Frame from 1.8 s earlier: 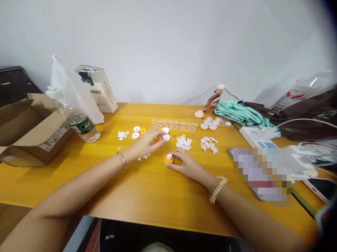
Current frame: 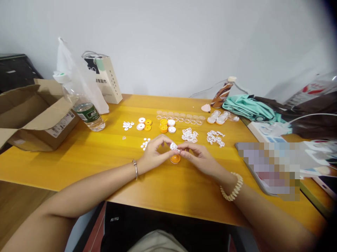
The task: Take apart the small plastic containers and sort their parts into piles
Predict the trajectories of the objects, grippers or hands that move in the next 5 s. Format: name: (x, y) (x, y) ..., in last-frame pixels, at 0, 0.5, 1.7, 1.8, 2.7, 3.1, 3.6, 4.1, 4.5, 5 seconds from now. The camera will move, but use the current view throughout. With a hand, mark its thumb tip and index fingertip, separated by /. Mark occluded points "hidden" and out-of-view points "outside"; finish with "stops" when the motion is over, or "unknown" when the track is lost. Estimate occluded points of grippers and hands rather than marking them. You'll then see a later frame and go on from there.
white plastic frame piece: (174, 146) (176, 151) (179, 150) (179, 150) (178, 146) (177, 146) (178, 149) (196, 131) (192, 133) hidden
small white plastic clip: hidden hidden hidden hidden hidden (173, 142) (174, 143) (167, 133) (168, 136) (175, 144)
left hand: (177, 151)/(173, 147) (180, 159)/(180, 148) (174, 151)/(179, 146) (173, 151)/(179, 146) (175, 148)/(177, 144) (176, 146)/(178, 142) (177, 148)/(179, 147) (167, 134)/(169, 135) (170, 137)/(171, 138) (175, 143)/(174, 142)
right hand: (179, 152)/(175, 150) (179, 156)/(175, 159) (179, 150)/(176, 147) (179, 150)/(176, 147) (181, 147)/(180, 140) (181, 152)/(179, 147) (180, 154)/(179, 154) (197, 131)/(196, 132) (194, 132)/(192, 132) (178, 148)/(174, 142)

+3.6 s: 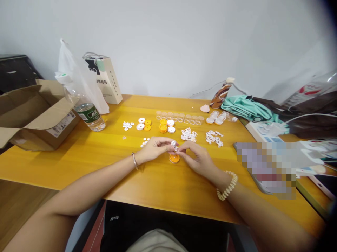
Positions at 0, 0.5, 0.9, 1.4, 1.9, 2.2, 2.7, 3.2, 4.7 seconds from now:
white plastic frame piece: (177, 148) (195, 131) (191, 133) hidden hidden hidden hidden hidden hidden
small white plastic clip: (173, 143) (167, 133) (168, 136) (174, 143) (175, 143) (175, 146) (177, 150) (178, 150) (177, 147)
left hand: (176, 147)/(178, 146) (167, 134)/(168, 135) (169, 137)/(170, 138) (174, 143)/(173, 141) (174, 148)/(177, 141) (174, 149)/(178, 143) (173, 153)/(177, 150) (174, 153)/(178, 150) (175, 145)/(176, 144)
right hand: (179, 153)/(178, 153) (196, 131)/(194, 132) (193, 132)/(191, 132) (177, 147)/(173, 142) (178, 146)/(178, 143) (178, 148)/(178, 144) (177, 149)/(180, 146) (178, 150)/(178, 145) (179, 149)/(179, 150)

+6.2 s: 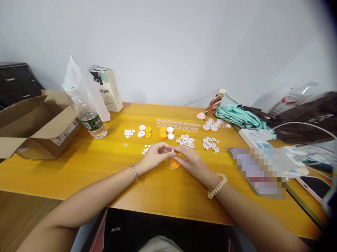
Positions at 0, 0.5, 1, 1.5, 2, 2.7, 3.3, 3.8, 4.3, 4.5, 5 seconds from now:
orange plastic disc: (174, 164) (174, 164) (174, 164) (175, 162) (170, 142) (171, 134) stops
small white plastic clip: (173, 150) (211, 137) (212, 138) hidden hidden hidden hidden hidden hidden hidden hidden
small white plastic cap: hidden hidden hidden hidden hidden hidden (173, 160) (174, 160) (155, 149) (149, 149) hidden
left hand: (175, 153)/(173, 151) (173, 153)/(175, 153) (175, 158)/(176, 156) (176, 168)/(175, 162) (172, 145)/(171, 140) (172, 136)/(169, 134) (176, 164)/(176, 162) (175, 163)/(174, 162) (157, 149)/(157, 148) (148, 148)/(149, 149) (172, 159)/(173, 157)
right hand: (174, 158)/(169, 149) (210, 136)/(211, 137) (211, 136)/(212, 139) (173, 171)/(175, 160) (173, 167)/(175, 160) stops

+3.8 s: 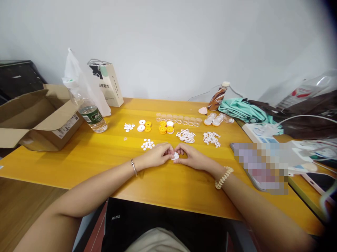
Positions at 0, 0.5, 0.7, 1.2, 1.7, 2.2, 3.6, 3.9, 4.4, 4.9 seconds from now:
small white plastic cap: (172, 153) (153, 143) (148, 143) hidden hidden hidden hidden hidden hidden hidden
left hand: (173, 156)/(173, 155) (155, 142)/(155, 142) (147, 142)/(148, 143) (170, 152)/(171, 151) (175, 156)/(175, 156) (176, 157)/(174, 156) unknown

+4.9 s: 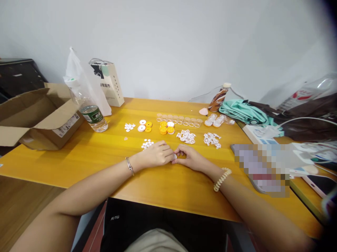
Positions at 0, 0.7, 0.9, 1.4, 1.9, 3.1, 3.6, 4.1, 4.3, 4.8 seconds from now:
left hand: (172, 157)/(170, 158) (172, 158)/(171, 157) (172, 159)/(171, 157) (175, 158)/(171, 156) (173, 159)/(173, 157) (172, 157)/(171, 155) (170, 151)/(169, 151) (126, 136)/(125, 136) (125, 139)/(124, 139) (154, 134)/(155, 135)

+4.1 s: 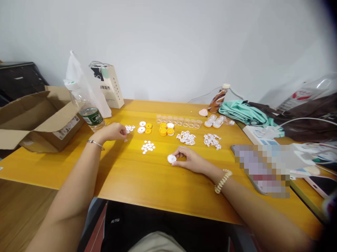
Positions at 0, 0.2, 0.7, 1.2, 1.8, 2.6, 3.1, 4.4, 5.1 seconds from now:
white plastic disc: (172, 159) (171, 159) (174, 153) (176, 154) (149, 130) (148, 129) hidden (147, 129) (147, 129)
small clear container with white base: hidden hidden hidden hidden (208, 124) (208, 124) (209, 124) (181, 149) (177, 152)
left hand: (126, 138)/(125, 138) (125, 141)/(124, 141) (153, 136)/(154, 137) (172, 158)/(174, 157) (148, 131)/(148, 132) (147, 131)/(148, 133) (159, 139)/(160, 139) (132, 130)/(133, 129) (153, 135)/(152, 132)
right hand: (173, 164)/(174, 158) (173, 164)/(174, 158) (174, 157)/(174, 153) (175, 158)/(173, 152) (181, 147)/(178, 143) (185, 143)/(183, 141) (208, 125)/(206, 126) (183, 148)/(184, 139) (180, 152)/(181, 143)

